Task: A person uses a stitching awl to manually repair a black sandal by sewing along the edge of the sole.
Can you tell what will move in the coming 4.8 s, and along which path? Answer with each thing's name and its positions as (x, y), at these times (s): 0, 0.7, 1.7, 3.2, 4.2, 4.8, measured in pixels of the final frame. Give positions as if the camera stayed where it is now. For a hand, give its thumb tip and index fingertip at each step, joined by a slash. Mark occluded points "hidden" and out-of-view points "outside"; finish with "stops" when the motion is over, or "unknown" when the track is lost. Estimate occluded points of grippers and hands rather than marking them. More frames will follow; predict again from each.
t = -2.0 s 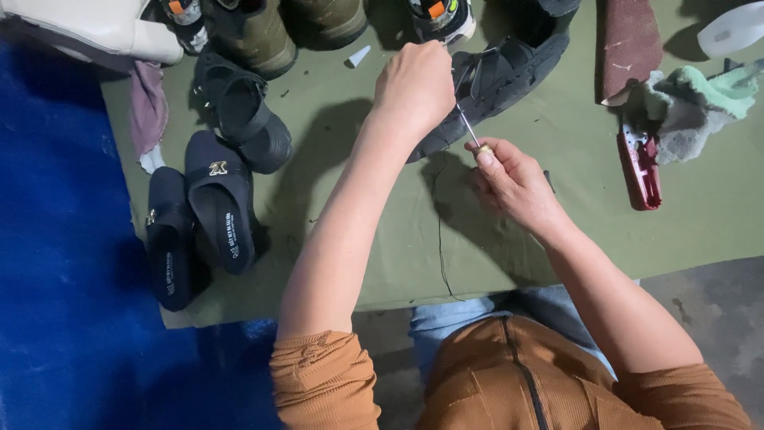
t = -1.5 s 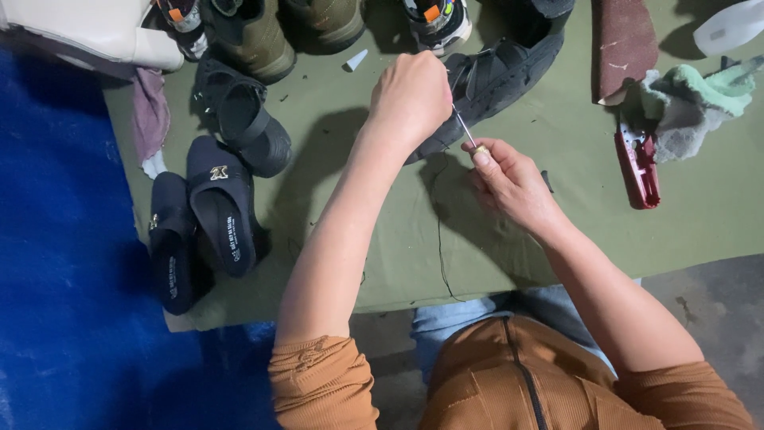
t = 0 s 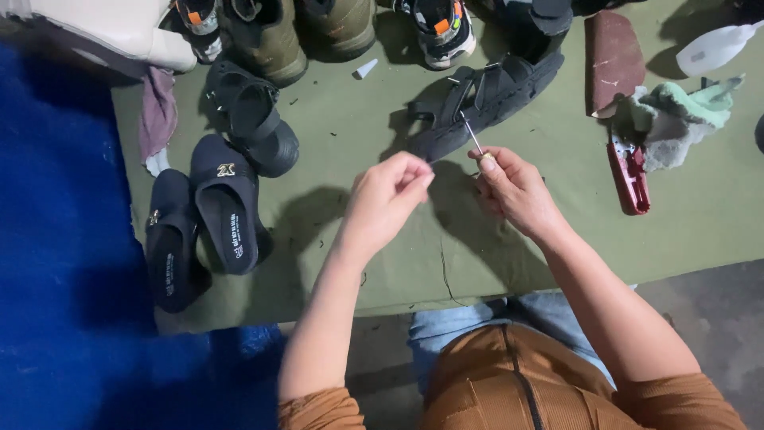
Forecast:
black strappy sandal: (487, 100) (487, 100) (487, 100) (487, 100) (505, 99) (498, 102)
black thread: (441, 233) (429, 202) (456, 155) (422, 215) (425, 212) (429, 206)
left hand: (426, 179)/(430, 181) (424, 235)/(423, 214) (453, 157)/(455, 154) (473, 92)/(489, 109) (458, 99)/(472, 113) (457, 91)/(475, 101)

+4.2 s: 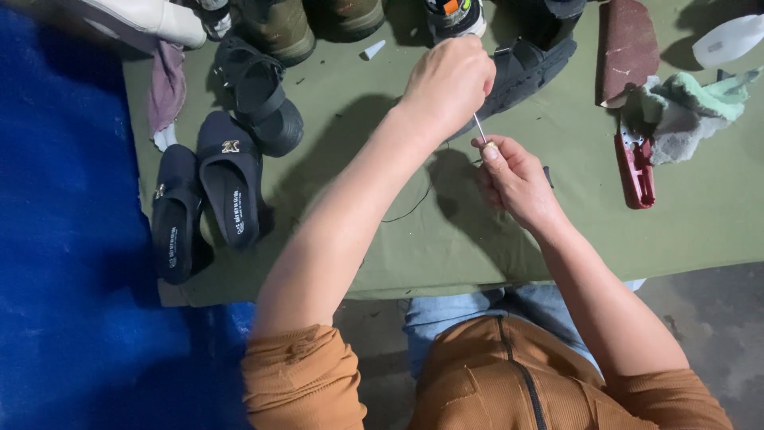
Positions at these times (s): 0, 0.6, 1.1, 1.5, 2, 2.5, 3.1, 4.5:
left hand: (463, 81)/(477, 96) (463, 73)/(481, 83) (464, 73)/(485, 79) (463, 56)/(469, 59) (443, 71)/(455, 72) (444, 107)/(452, 107) (466, 79)/(481, 95) (465, 78)/(474, 75)

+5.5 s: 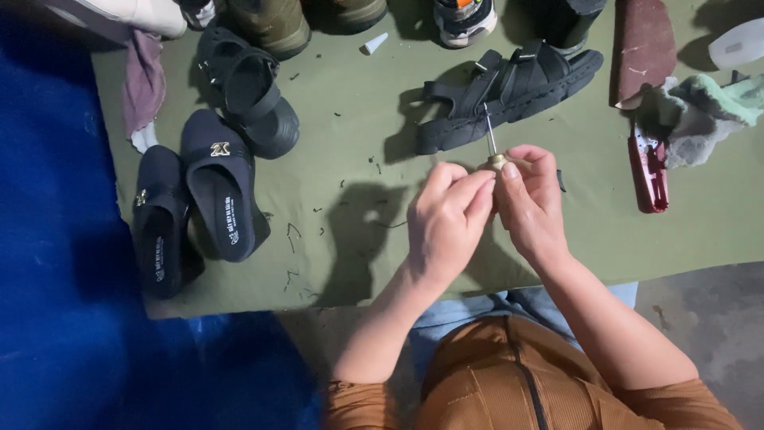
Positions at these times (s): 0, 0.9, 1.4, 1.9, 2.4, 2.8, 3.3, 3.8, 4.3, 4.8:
black strappy sandal: (509, 96) (509, 96) (514, 93) (513, 91) (517, 92) (500, 86) (501, 91) (502, 90) (492, 95) (487, 91)
black thread: (492, 174) (512, 154) (527, 142) (579, 118) (588, 138) (621, 147) (672, 150) (516, 120) (502, 100) (495, 124)
left hand: (488, 180)/(489, 178) (492, 143)/(481, 119) (501, 130)/(480, 113) (491, 126)/(491, 118) (494, 126)/(492, 115) (493, 125)/(490, 113) (497, 126)/(475, 108) (496, 128)/(478, 111) (499, 137)/(501, 123) (495, 139)/(497, 125)
right hand: (510, 166)/(509, 152) (517, 167)/(499, 182) (541, 154)/(527, 167) (704, 126)/(708, 155) (636, 131)/(658, 106) (504, 103)/(497, 103) (523, 107)/(522, 115) (532, 117)/(528, 122) (518, 95)/(515, 96) (517, 120)/(517, 130)

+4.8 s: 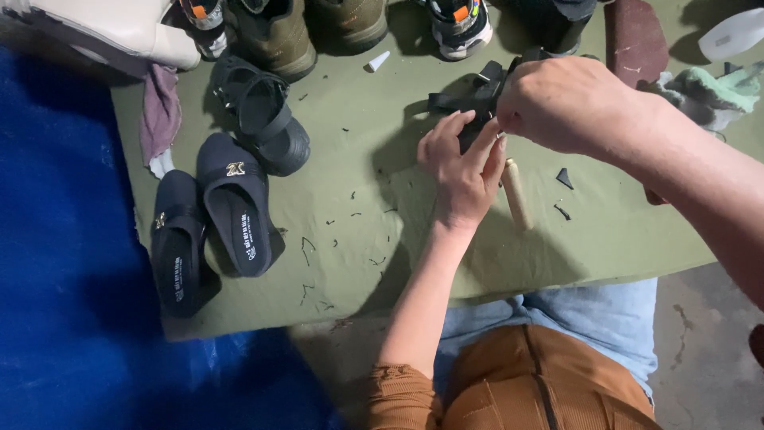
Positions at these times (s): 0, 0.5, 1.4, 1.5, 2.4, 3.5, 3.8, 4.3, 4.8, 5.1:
black strappy sandal: (487, 96) (479, 103) (546, 72) (551, 72) (477, 118) (476, 108) (501, 98) (520, 101) stops
black thread: (498, 124) (489, 106) hidden hidden hidden (494, 120) (512, 130) (482, 211) (463, 244) (461, 220)
left hand: (500, 138)/(500, 124) (506, 146)/(503, 125) (504, 150)/(497, 142) (505, 151)/(497, 143) (509, 149)/(498, 130) (506, 149)/(497, 130) (494, 143)/(482, 138) (490, 141)/(489, 133) (473, 136)/(474, 127) (455, 148)/(457, 139)
right hand: (519, 119)/(519, 129) (509, 85)/(516, 96) (472, 97)/(485, 106) (477, 96)/(487, 114) (484, 84)/(483, 95) (507, 110)/(520, 112) (525, 117)/(559, 144) (502, 281)/(506, 287) (518, 205)/(534, 169) (506, 186)/(498, 162)

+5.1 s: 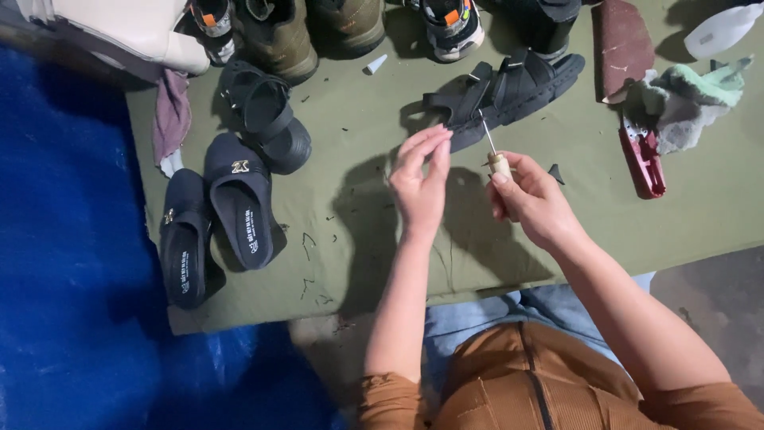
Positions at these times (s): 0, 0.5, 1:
black thread: (451, 209) (403, 183) (385, 192)
left hand: (445, 141)/(447, 132) (350, 208)/(356, 183) (488, 139)/(475, 111)
right hand: (496, 178)/(489, 157) (498, 179)/(491, 158) (513, 165)/(496, 163)

